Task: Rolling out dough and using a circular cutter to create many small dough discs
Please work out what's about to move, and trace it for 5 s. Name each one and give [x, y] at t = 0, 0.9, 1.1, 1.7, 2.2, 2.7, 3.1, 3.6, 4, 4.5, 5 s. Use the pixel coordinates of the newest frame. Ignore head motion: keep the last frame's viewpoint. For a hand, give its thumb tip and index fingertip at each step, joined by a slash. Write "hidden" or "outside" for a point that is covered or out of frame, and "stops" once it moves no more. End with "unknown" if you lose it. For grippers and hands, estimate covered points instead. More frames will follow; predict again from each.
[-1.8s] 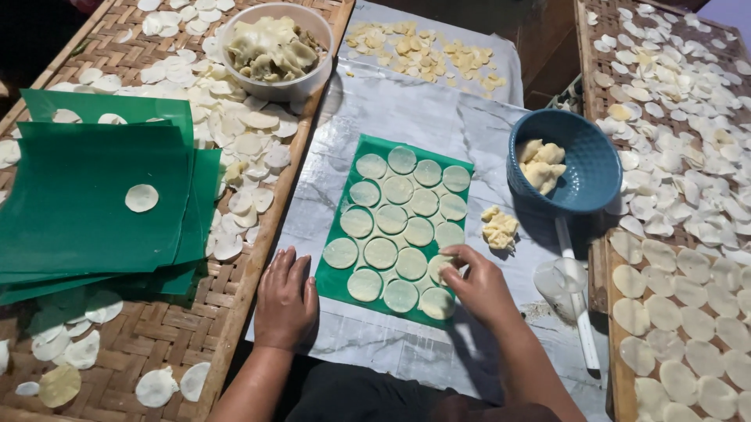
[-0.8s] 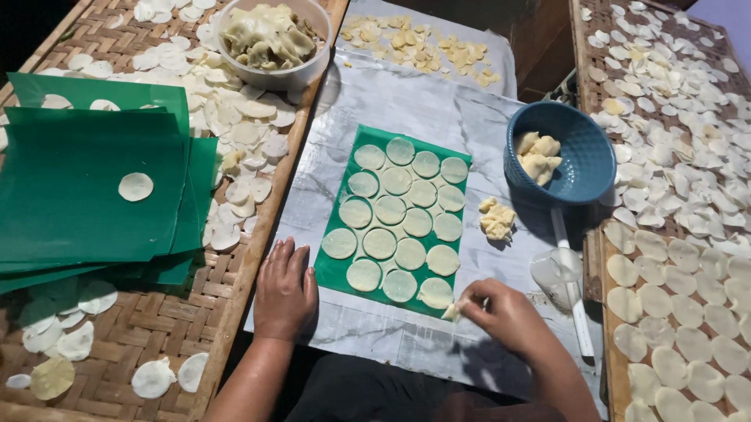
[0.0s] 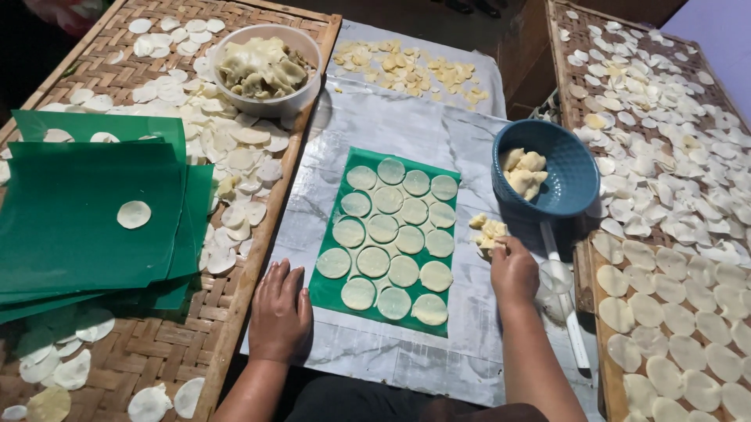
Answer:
pale dough scrap: hidden hidden hidden hidden hidden hidden [429, 199] [432, 207] [437, 196] [446, 197] [486, 223]
right hand: [501, 251]/[499, 242] [506, 238]/[511, 233] [513, 238]/[508, 234] [513, 243]/[511, 240] [510, 229]/[516, 223] [484, 225]/[476, 215] [497, 232]/[500, 220] [430, 232]/[433, 231] [442, 201]/[446, 190] [450, 202]/[452, 198] [502, 235]/[491, 224]

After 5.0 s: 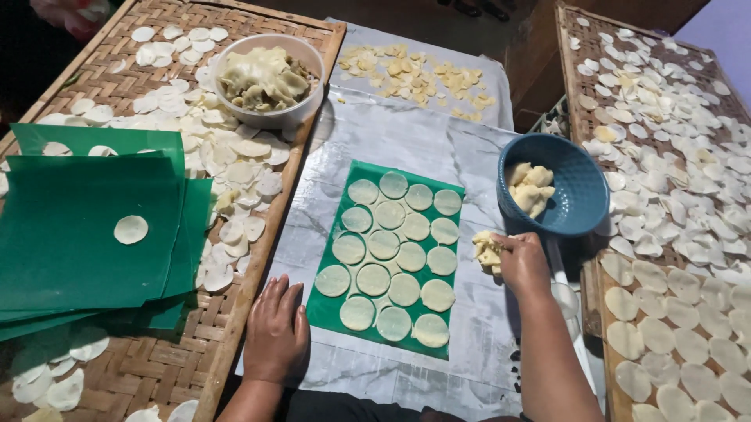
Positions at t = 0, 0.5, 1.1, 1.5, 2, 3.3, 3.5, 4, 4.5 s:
pale dough scrap: hidden hidden hidden hidden [401, 270] [357, 272] [363, 285] [480, 240] [505, 257]
right hand: [506, 253]/[494, 241] [513, 262]/[505, 251] [520, 258]/[513, 245] [495, 270]/[496, 269] [401, 273]/[401, 269] [358, 278]/[363, 271] [361, 287]/[364, 282] [488, 250]/[486, 234] [506, 261]/[508, 255]

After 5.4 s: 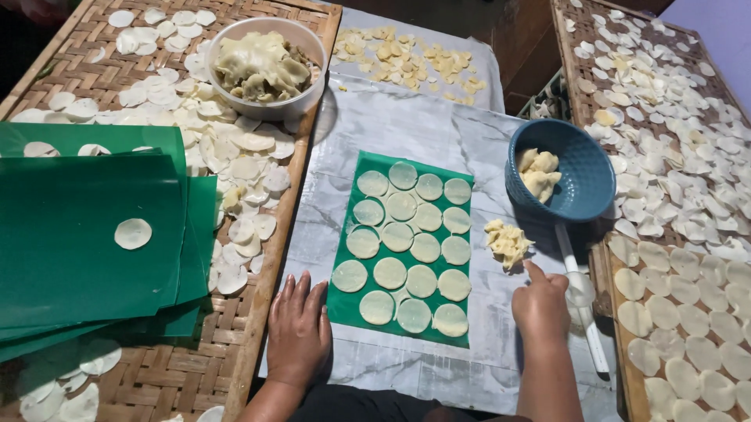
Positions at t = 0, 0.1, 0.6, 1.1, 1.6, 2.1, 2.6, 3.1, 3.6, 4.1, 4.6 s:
pale dough scrap: [400, 295] [400, 295] [397, 293] [497, 233] [525, 250] hidden hidden hidden hidden hidden hidden
pale dough trimmings: hidden hidden hidden [414, 224] [414, 224] [417, 224] [448, 195] [422, 189] [421, 182] [391, 199] [404, 186]
right hand: [529, 295]/[526, 265] [500, 283]/[502, 277] [400, 300]/[405, 294] [507, 251]/[497, 235] [527, 260]/[531, 261] [421, 234]/[419, 227] [444, 199]/[447, 193] [425, 195]/[426, 196] [422, 188]/[423, 179] [391, 203]/[399, 203] [406, 190]/[409, 192]

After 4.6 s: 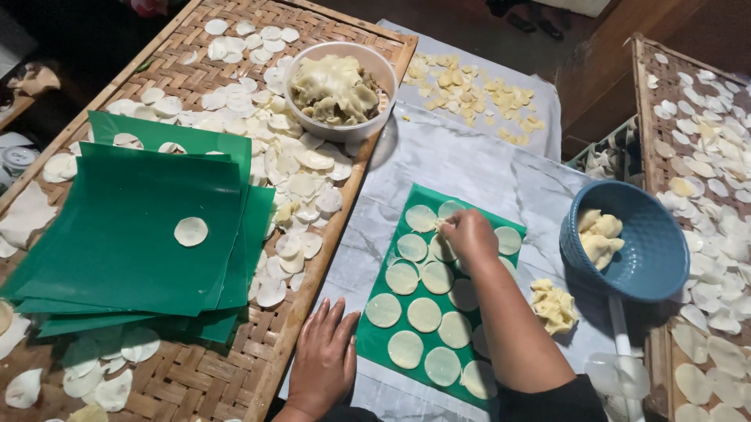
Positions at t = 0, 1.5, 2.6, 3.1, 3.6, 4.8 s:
pale dough trimmings: [444, 225] [448, 241] [554, 298] [568, 298] [567, 304] hidden
right hand: [445, 230]/[448, 232] [454, 241]/[451, 241] [557, 298]/[560, 304] [566, 302]/[573, 305] [579, 311]/[567, 302] [425, 262]/[433, 266]

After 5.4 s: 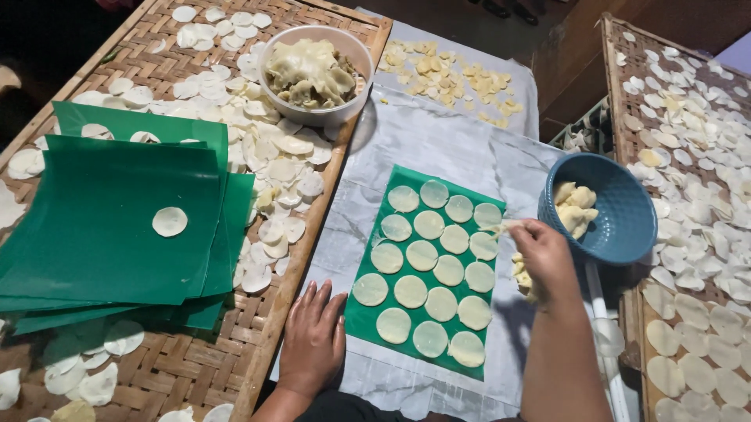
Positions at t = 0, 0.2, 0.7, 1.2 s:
thin dough strip: [503, 226] [542, 268] hidden hidden
left hand: [341, 322]/[342, 294] [338, 321]/[340, 292] [336, 323]/[336, 292] [338, 349]/[348, 360]
right hand: [515, 230]/[509, 231] [553, 271]/[549, 268] [566, 281]/[584, 264] [419, 374]/[422, 358]

